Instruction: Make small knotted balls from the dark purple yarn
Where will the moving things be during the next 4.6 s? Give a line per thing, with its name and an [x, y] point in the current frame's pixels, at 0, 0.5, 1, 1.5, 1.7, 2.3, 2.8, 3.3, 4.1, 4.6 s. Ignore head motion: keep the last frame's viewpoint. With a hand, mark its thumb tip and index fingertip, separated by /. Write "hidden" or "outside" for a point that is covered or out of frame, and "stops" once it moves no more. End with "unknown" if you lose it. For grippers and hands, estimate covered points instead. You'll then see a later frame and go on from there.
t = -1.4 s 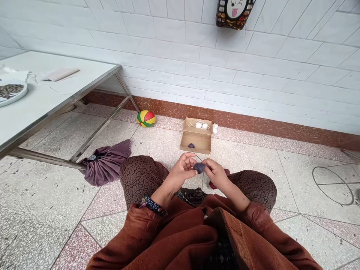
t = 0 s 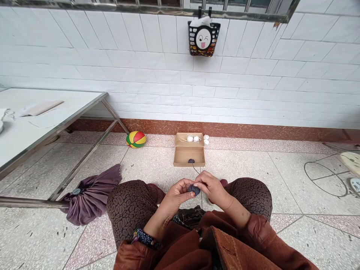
dark purple yarn ball: [193, 190] [187, 182] [192, 188] [186, 185] [190, 185] [186, 182] [191, 191] [185, 186] [188, 188] [193, 193]
small dark purple yarn ball: [191, 160] [191, 160] [191, 160] [191, 160] [191, 160] [191, 160] [172, 163] [175, 165] [180, 164] [180, 164]
left hand: [196, 194]/[194, 186] [189, 186]/[186, 178] [191, 192]/[190, 182] [190, 189]/[187, 182] [192, 189]/[189, 182] [188, 188]/[181, 180] [191, 197]/[186, 186] [190, 194]/[185, 184] [189, 196]/[181, 177] [192, 201]/[187, 180]
right hand: [195, 184]/[195, 186] [193, 195]/[192, 197] [194, 180]/[193, 184] [190, 189]/[188, 191] [192, 180]/[190, 183] [191, 184]/[190, 188] [189, 181]/[188, 184] [189, 190]/[190, 193] [189, 182]/[189, 185] [191, 181]/[191, 185]

